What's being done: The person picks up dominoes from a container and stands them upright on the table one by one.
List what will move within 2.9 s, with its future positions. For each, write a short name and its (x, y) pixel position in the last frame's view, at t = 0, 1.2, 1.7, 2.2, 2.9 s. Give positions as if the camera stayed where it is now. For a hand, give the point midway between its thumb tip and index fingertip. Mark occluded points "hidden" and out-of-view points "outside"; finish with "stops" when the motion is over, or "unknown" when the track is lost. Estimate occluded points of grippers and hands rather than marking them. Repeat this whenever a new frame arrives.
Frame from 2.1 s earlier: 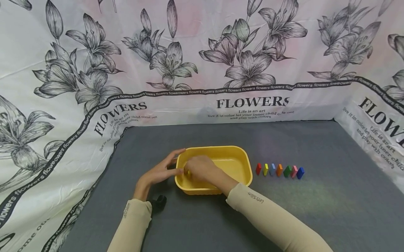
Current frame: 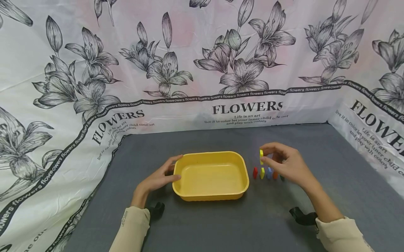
yellow domino: (261, 157) (308, 166) (303, 174) stops
right hand: (263, 155) (310, 164) (304, 171) (303, 172) (307, 164)

